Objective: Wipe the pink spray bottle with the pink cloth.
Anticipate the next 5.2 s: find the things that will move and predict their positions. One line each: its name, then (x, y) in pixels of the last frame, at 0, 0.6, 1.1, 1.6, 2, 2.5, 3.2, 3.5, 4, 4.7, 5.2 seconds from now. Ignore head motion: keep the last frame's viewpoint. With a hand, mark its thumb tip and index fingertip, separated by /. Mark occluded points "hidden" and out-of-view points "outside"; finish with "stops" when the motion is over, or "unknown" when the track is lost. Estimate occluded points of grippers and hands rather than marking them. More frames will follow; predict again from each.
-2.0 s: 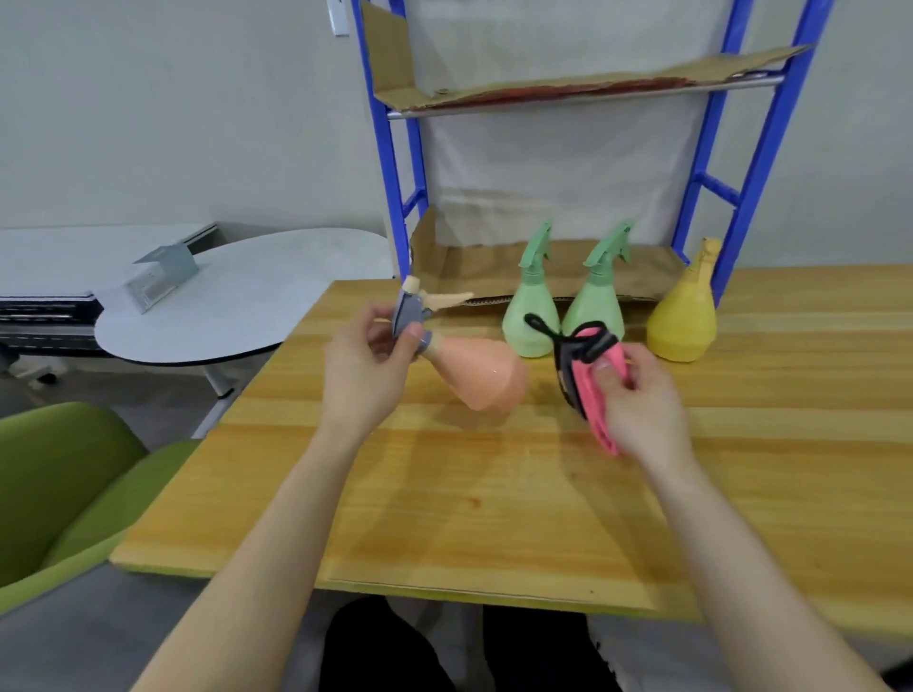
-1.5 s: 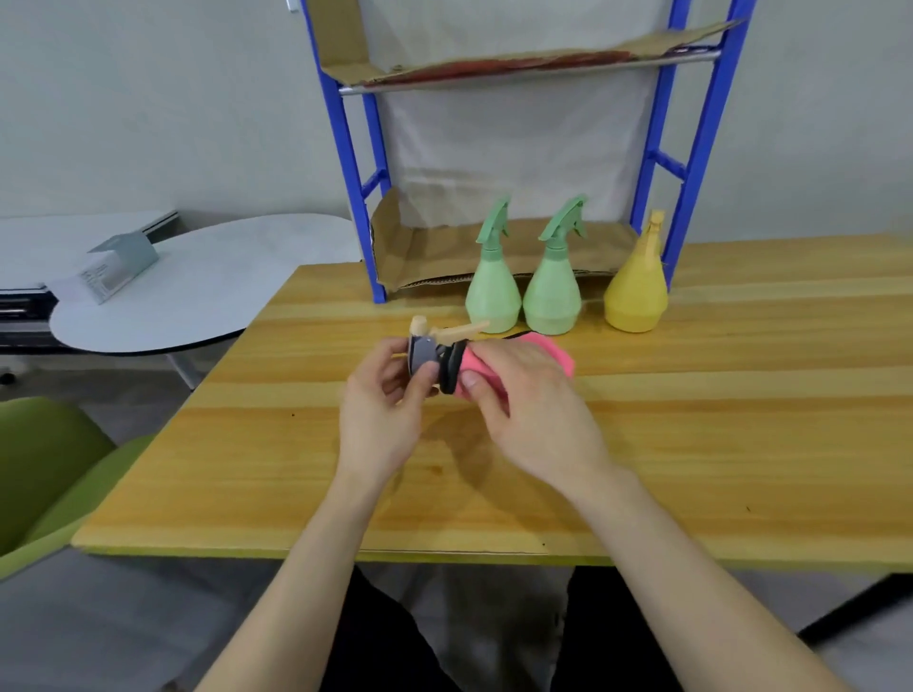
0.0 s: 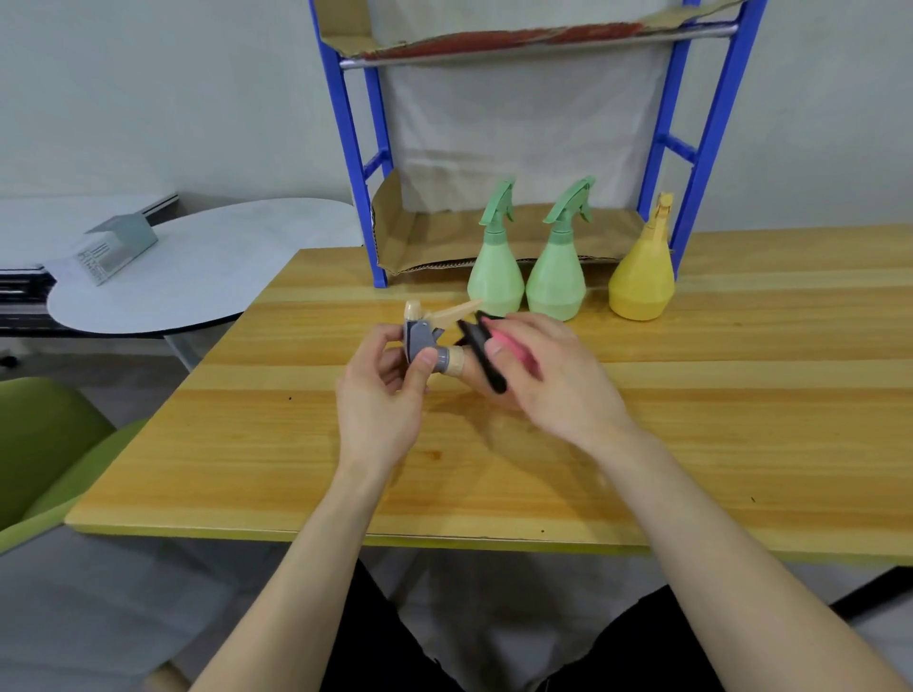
pink spray bottle: (475, 368) (476, 361) (492, 364) (488, 372) (499, 369) (496, 356) (487, 356) (490, 357) (487, 362) (487, 346) (475, 354)
pink cloth with black trim: (502, 351) (481, 354) (568, 351) (523, 341) (529, 334) (511, 338) (503, 339) (506, 340) (549, 346) (503, 336) (513, 340)
left hand: (427, 348)/(417, 339) (429, 341)/(422, 333) (427, 335)/(418, 329) (434, 377)/(441, 327) (459, 360)/(461, 337) (439, 348)/(443, 354) (435, 365)/(435, 352) (446, 366)/(440, 351) (451, 353)/(433, 352) (450, 360)/(442, 364) (443, 346)/(435, 366)
right hand: (497, 338)/(490, 318) (485, 358)/(480, 336) (575, 328)/(558, 339) (525, 340)/(507, 334) (534, 331)/(514, 321) (486, 357)/(477, 324) (475, 361)/(464, 342) (477, 357)/(468, 341) (550, 340)/(538, 344) (481, 353)/(470, 321) (509, 343)/(502, 310)

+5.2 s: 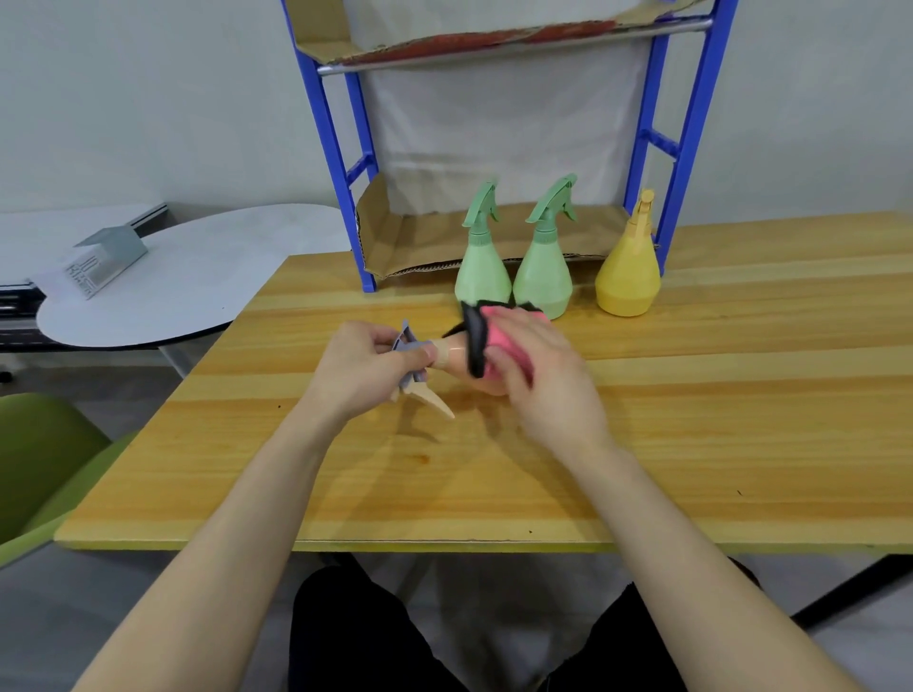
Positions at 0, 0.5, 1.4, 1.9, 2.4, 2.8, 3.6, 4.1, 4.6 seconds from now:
pink spray bottle: (461, 357) (469, 359) (472, 364) (463, 359) (469, 369) (461, 366) (471, 364) (449, 338) (435, 340)
pink cloth with black trim: (498, 341) (539, 339) (513, 327) (489, 342) (522, 337) (540, 359) (532, 353) (530, 348) (480, 314)
left hand: (428, 350)/(421, 370) (426, 347)/(417, 371) (419, 362)/(420, 332) (425, 339)/(404, 342) (421, 336)/(403, 339) (402, 332)/(394, 354) (463, 378)/(448, 320) (465, 387)/(446, 289) (457, 380)/(434, 287)
right hand: (493, 345)/(485, 312) (537, 334)/(526, 334) (519, 321)/(496, 306) (475, 348)/(465, 342) (525, 332)/(515, 335) (537, 360)/(527, 336) (530, 344)/(528, 318) (533, 349)/(523, 307) (498, 335)/(477, 286)

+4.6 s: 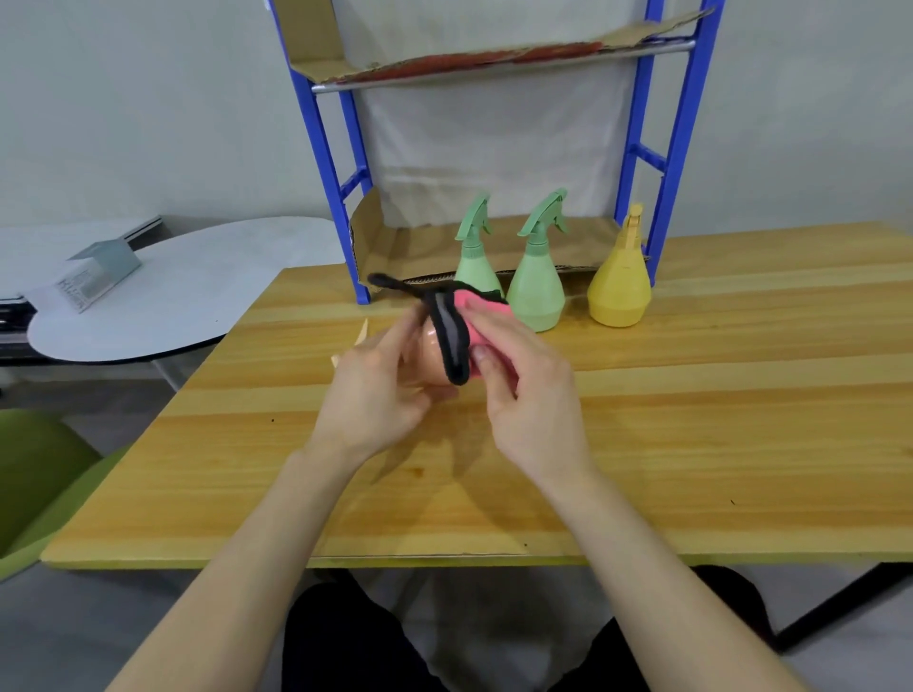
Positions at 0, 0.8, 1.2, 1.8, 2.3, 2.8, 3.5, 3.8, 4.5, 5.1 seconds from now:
pink spray bottle: (428, 354) (453, 381) (452, 376) (453, 371) (451, 373) (449, 377) (451, 380) (454, 378) (458, 379) (479, 379)
pink cloth with black trim: (472, 328) (563, 363) (568, 354) (489, 294) (520, 311) (508, 330) (478, 306) (480, 295) (558, 401) (568, 369)
left hand: (450, 393)/(427, 300) (441, 380)/(478, 371) (445, 340)/(444, 314) (437, 303)/(453, 285) (436, 304)/(448, 299) (427, 311)/(436, 301) (425, 306)/(441, 302) (434, 311)/(444, 306) (424, 276)/(487, 263) (470, 284)/(450, 275)
right hand: (490, 348)/(469, 301) (574, 356)/(557, 346) (581, 349)/(562, 339) (511, 314)/(502, 310) (528, 291)/(518, 301) (503, 309)/(497, 318) (456, 300)/(474, 290) (465, 282)/(465, 283) (566, 394)/(558, 380) (565, 347)/(559, 334)

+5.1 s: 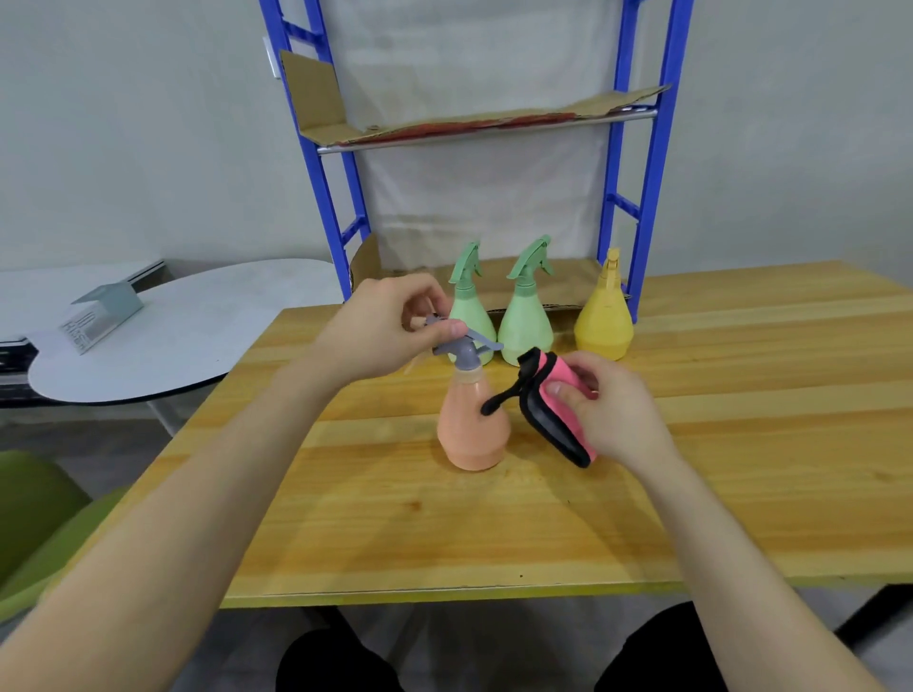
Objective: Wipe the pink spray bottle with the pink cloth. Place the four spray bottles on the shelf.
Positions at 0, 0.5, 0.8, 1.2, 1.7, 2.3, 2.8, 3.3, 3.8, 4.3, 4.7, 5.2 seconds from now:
pink spray bottle: (472, 412) (484, 413) (481, 415) (479, 411) (474, 412) (475, 410) (432, 369) (416, 331) (412, 334) stops
pink cloth with black trim: (556, 402) (489, 334) (471, 342) (489, 333) (512, 376) (513, 376) (505, 408) (508, 413) (526, 428) (434, 406) (334, 481) (336, 463)
green spray bottle: (469, 312) (469, 312) (469, 312) (469, 312) (469, 312) (469, 312) (469, 312) (469, 312) (469, 312) (469, 312) (469, 312) (450, 319)
left hand: (463, 324)/(444, 316) (439, 358)/(445, 378) (434, 359)/(445, 373) (441, 357)/(441, 387) (438, 361)/(438, 388) (452, 361)/(450, 395) (392, 321)/(398, 350) (399, 288)/(396, 316) (402, 308)/(386, 330) (422, 399)/(426, 391) (315, 474)/(296, 428) (422, 357)/(380, 330)
right hand: (553, 381)/(547, 369) (488, 330)/(482, 298) (470, 333)/(471, 334) (500, 316)/(492, 321) (496, 361)/(496, 359) (501, 366)/(510, 389) (513, 412)/(506, 402) (500, 425)/(500, 406) (548, 414)/(553, 389) (448, 375)/(455, 365) (431, 446)/(442, 425) (456, 359)/(489, 318)

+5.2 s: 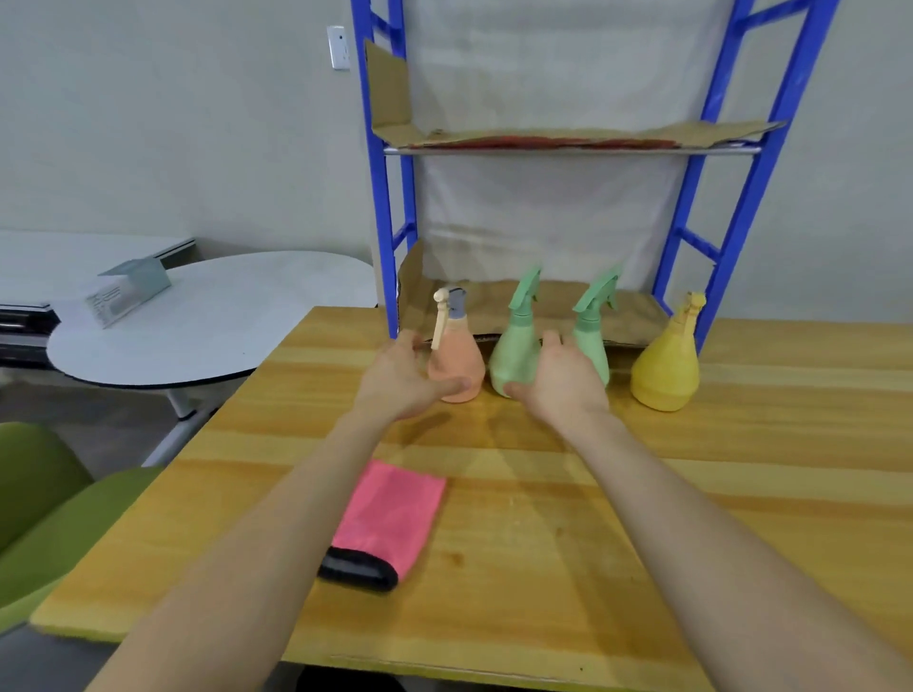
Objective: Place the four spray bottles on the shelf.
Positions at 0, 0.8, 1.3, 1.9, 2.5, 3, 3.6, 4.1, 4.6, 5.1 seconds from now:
pink spray bottle: (456, 357) (416, 276) (513, 34) (533, 84) (535, 82) (535, 82) (535, 82) (535, 82) (536, 83) (530, 92)
green spray bottle: (515, 352) (510, 322) (634, 54) (638, 84) (637, 82) (637, 82) (637, 82) (637, 82) (634, 84) (625, 91)
green spray bottle: (589, 348) (589, 348) (589, 348) (589, 348) (589, 348) (574, 347) (508, 290) stops
yellow spray bottle: (668, 365) (668, 365) (668, 365) (668, 365) (668, 365) (649, 348) (575, 296) (585, 291) stops
left hand: (468, 384)/(423, 347) (444, 317)/(397, 279) (540, 72)/(480, 40) (552, 116)/(495, 85) (602, 371)/(550, 330) (597, 372)/(553, 330) (531, 307)/(488, 276) (521, 283)/(486, 254) (561, 121)/(501, 107) (560, 113)/(508, 96)
right hand: (504, 390)/(543, 349) (479, 339)/(532, 308) (592, 60)/(663, 36) (600, 101)/(663, 87) (639, 393)/(703, 356) (617, 377)/(656, 338) (553, 318)/(585, 289) (605, 323)/(625, 287) (593, 92)/(676, 52) (588, 119)/(650, 84)

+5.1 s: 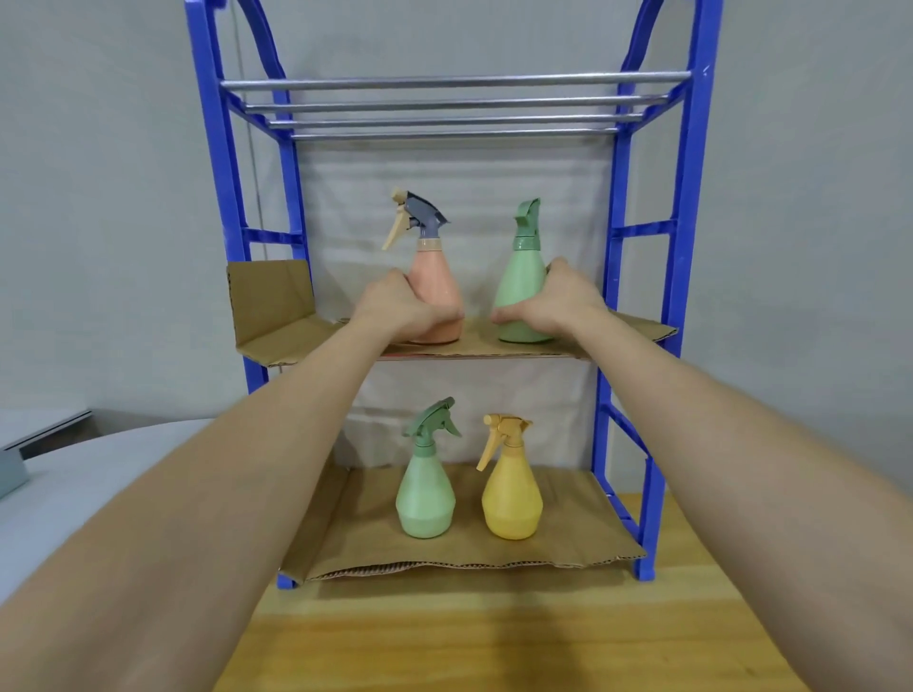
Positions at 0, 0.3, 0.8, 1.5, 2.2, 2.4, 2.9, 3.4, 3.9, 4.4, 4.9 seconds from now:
yellow spray bottle: (511, 491) (511, 491) (511, 491) (511, 491) (511, 491) (511, 491) (511, 491) (511, 488) (512, 483) (521, 481) (527, 481)
left hand: (462, 311)/(412, 292) (470, 302)/(412, 285) (463, 311)/(410, 287) (453, 311)/(406, 288) (452, 307)/(402, 284) (433, 310)/(393, 280) (445, 446)/(417, 427) (455, 500)/(399, 458) (458, 507)/(410, 477) (445, 511)/(413, 478) (463, 507)/(415, 477)
right hand: (490, 317)/(547, 282) (487, 302)/(561, 256) (481, 296)/(552, 272) (507, 311)/(548, 285) (504, 308)/(548, 287) (528, 315)/(564, 300) (548, 438)/(559, 423) (490, 517)/(529, 452) (492, 516)/(534, 468) (503, 516)/(540, 466) (511, 515)/(546, 465)

